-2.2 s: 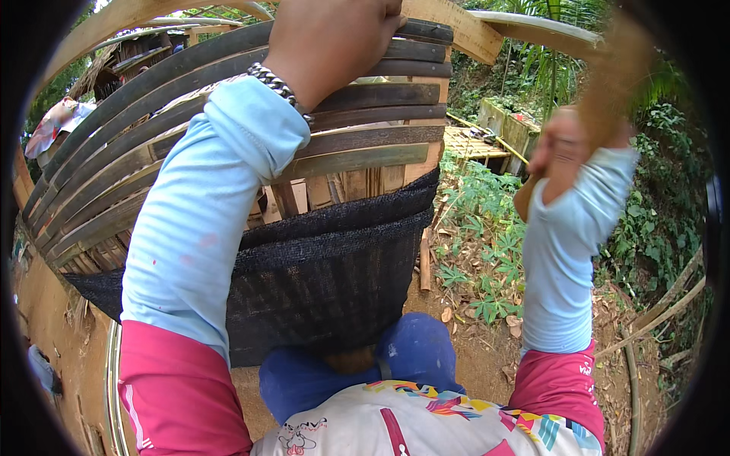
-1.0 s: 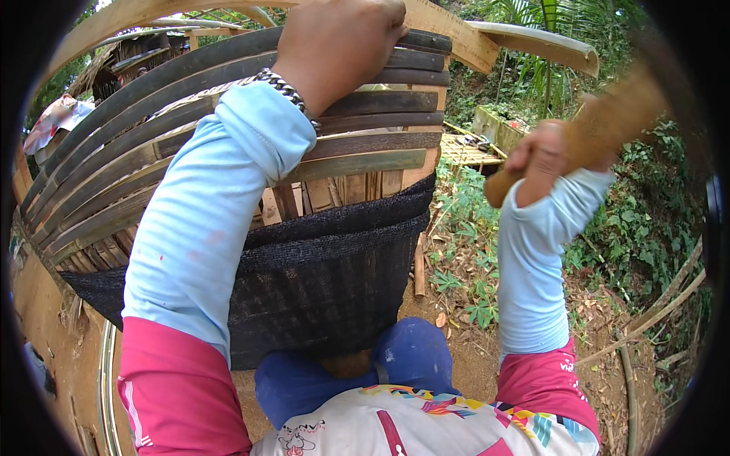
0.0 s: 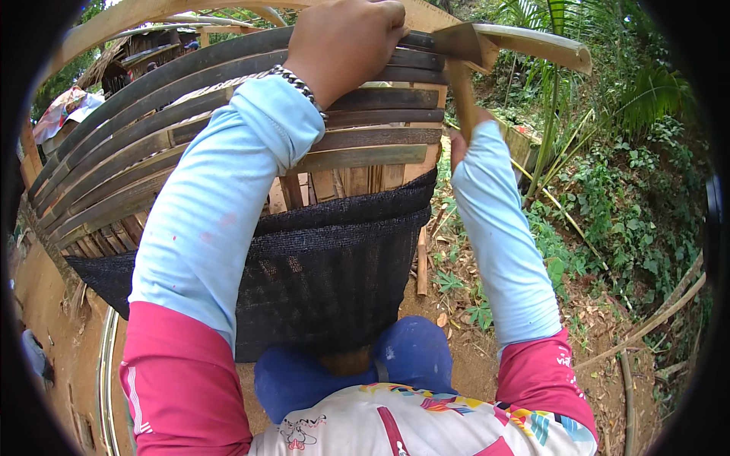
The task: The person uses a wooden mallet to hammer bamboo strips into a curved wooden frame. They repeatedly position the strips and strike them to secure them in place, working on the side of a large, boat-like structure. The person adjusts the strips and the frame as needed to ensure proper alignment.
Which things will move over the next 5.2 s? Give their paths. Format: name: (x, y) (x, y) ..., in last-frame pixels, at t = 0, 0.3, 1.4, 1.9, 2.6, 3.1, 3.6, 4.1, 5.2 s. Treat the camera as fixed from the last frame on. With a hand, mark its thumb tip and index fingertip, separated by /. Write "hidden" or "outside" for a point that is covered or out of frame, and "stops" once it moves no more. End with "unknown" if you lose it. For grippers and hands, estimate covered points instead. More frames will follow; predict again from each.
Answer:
hatchet with wooden handle: (460, 80) (488, 117) (368, 352) (435, 303) outside (330, 37) (331, 36) (332, 36) outside
long split bamboo strip: hidden hidden (278, 9) (278, 9) (278, 9) (278, 9) (309, 88) (298, 12) hidden
left hand: (406, 32)/(388, 28) (429, 39)/(406, 37) (145, 355)/(173, 362) (156, 257)/(197, 253) (206, 321)/(221, 332) (167, 353)/(181, 367) (173, 433)/(183, 445) (171, 408)/(183, 423) outside/(419, 38)
right hand: (439, 129)/(450, 101) (454, 163)/(464, 145) (412, 340)/(405, 323) (482, 333)/(467, 317) outside (323, 48)/(333, 52) (325, 118)/(335, 117) (325, 48)/(336, 50) outside

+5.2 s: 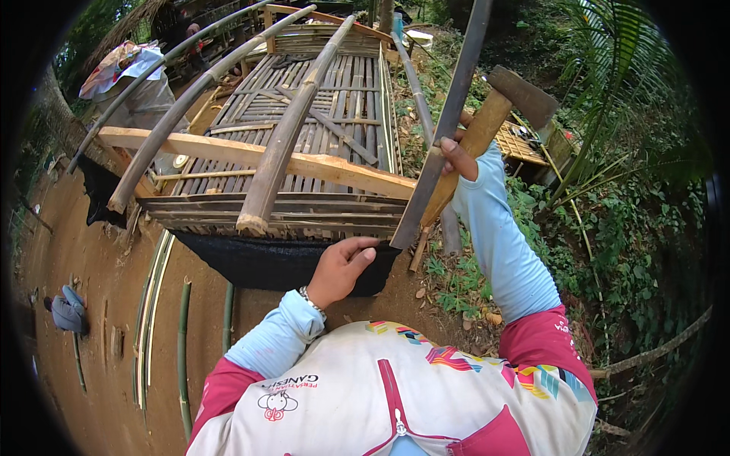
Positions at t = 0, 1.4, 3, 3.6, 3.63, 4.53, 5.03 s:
hatchet with wooden handle: (484, 128) (360, 289) (274, 208) (271, 211) (271, 211) (266, 211) (264, 209)
long split bamboo strip: (453, 108) (173, 263) (179, 202) (235, 198) (236, 197) (241, 198) (244, 192)
left hand: (372, 255)/(378, 249) (159, 244)/(165, 258) (163, 186)/(170, 198) (171, 183)/(178, 186) (173, 182)/(180, 185) (168, 187)/(172, 188) (169, 187)/(172, 189)
right hand: (445, 138)/(458, 115) (382, 258)/(373, 264) (284, 180)/(280, 190) (274, 181)/(282, 191) (278, 183)/(287, 193) (284, 181)/(299, 196) (283, 180)/(300, 194)

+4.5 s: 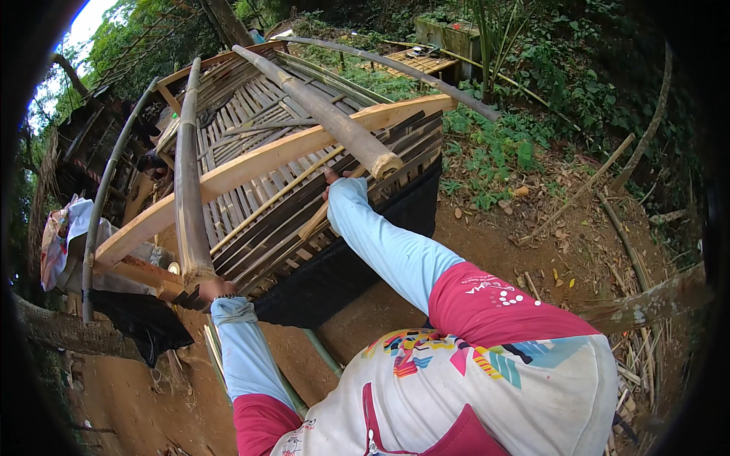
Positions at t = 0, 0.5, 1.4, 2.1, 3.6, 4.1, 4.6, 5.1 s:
hatchet with wooden handle: (325, 209) (322, 209) (319, 210) (355, 185) (349, 182) (368, 210) (292, 234) (283, 188)
long split bamboo strip: (302, 206) (300, 200) (300, 197) (289, 207) (274, 220) (287, 220) (275, 226) (256, 232)
right hand: (326, 169)/(344, 175) (325, 169)/(343, 174) (322, 169)/(340, 175) (337, 163)/(352, 168) (325, 177)/(340, 166) (352, 226)/(353, 216) (287, 237)/(274, 217) (278, 213)/(289, 195)

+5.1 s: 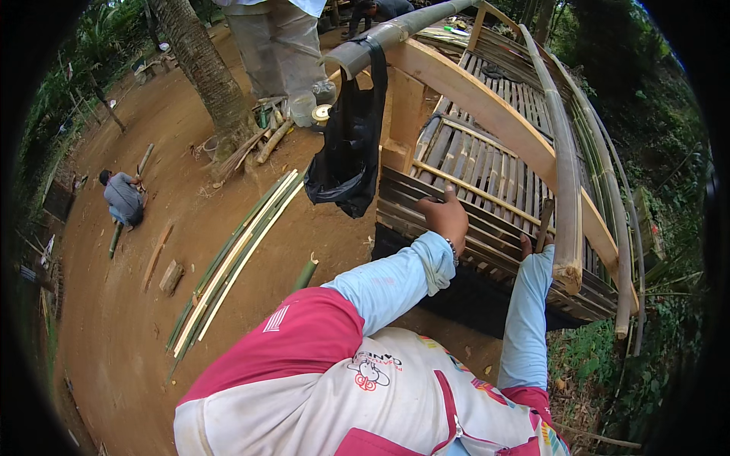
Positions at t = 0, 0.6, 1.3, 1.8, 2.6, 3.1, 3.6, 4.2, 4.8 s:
left hand: (448, 188)/(435, 200) (393, 177)/(380, 166) (392, 177)/(381, 169) (389, 193)/(384, 187) (374, 289)/(384, 283) (377, 283)/(384, 279) (376, 273)/(377, 277) (378, 278)/(378, 277) (366, 270)/(370, 265)

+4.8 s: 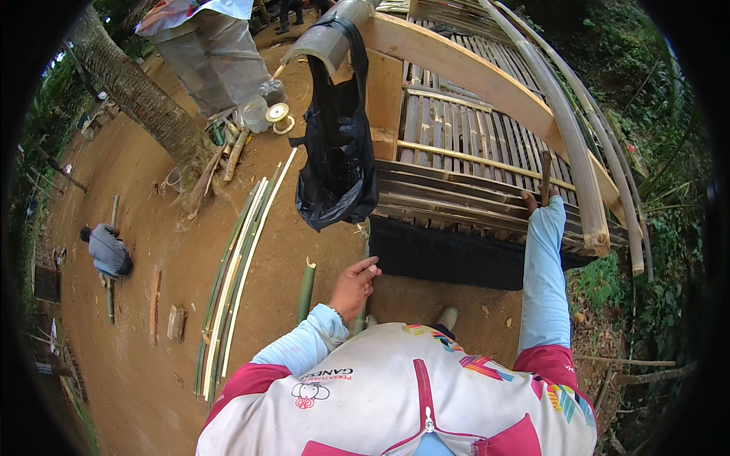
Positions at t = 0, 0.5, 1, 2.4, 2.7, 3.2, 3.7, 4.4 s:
hatchet with wooden handle: (545, 182) (545, 182) (544, 180) (562, 162) (567, 160) (569, 159) (573, 198) (433, 272)
long split bamboo strip: (502, 188) (496, 185) (486, 181) (491, 170) (495, 167) (493, 166) (475, 192) (467, 195)
left hand: (375, 269)/(377, 261) (397, 249)/(399, 247) (405, 185)/(402, 180) (380, 153)/(379, 149) (384, 154)/(383, 150) (385, 154)/(382, 151) stops
right hand: (524, 193)/(541, 188) (523, 191)/(539, 186) (522, 188)/(539, 185) (541, 170)/(562, 168) (547, 167)/(567, 164) (551, 167)/(571, 162) (556, 194)/(570, 177) (421, 308)/(425, 287)

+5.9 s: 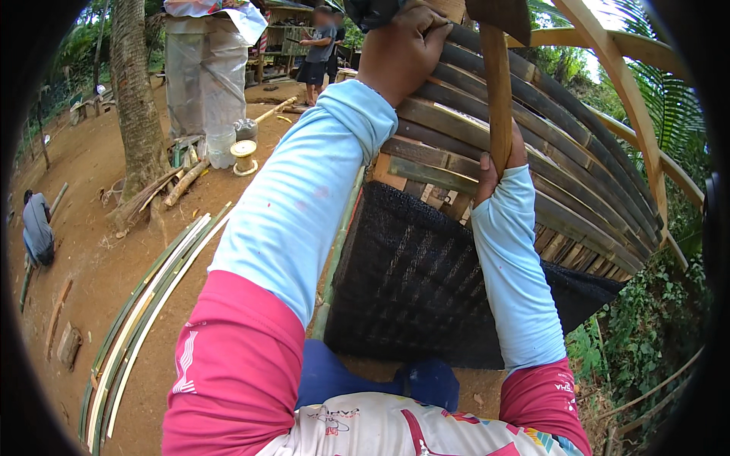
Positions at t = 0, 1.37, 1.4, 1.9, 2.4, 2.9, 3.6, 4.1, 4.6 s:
hatchet with wooden handle: (497, 80) (511, 84) (506, 86) (484, 84) (498, 86) (500, 84) (512, 84) (475, 78) (534, 88)
left hand: (450, 23)/(446, 21) (440, 30)/(439, 23) (439, 30)/(439, 23) (435, 31)/(437, 20) (434, 30)/(438, 23) (433, 27)/(432, 23) (426, 30)/(426, 27) (419, 30)/(418, 25) (433, 29)/(433, 23)
right hand: (488, 151)/(496, 112) (497, 151)/(514, 117) (495, 155)/(511, 122) (487, 153)/(501, 119) (481, 153)/(501, 119) (486, 154)/(504, 121) (490, 156)/(512, 118) (490, 134)/(509, 111) (499, 163)/(519, 123)

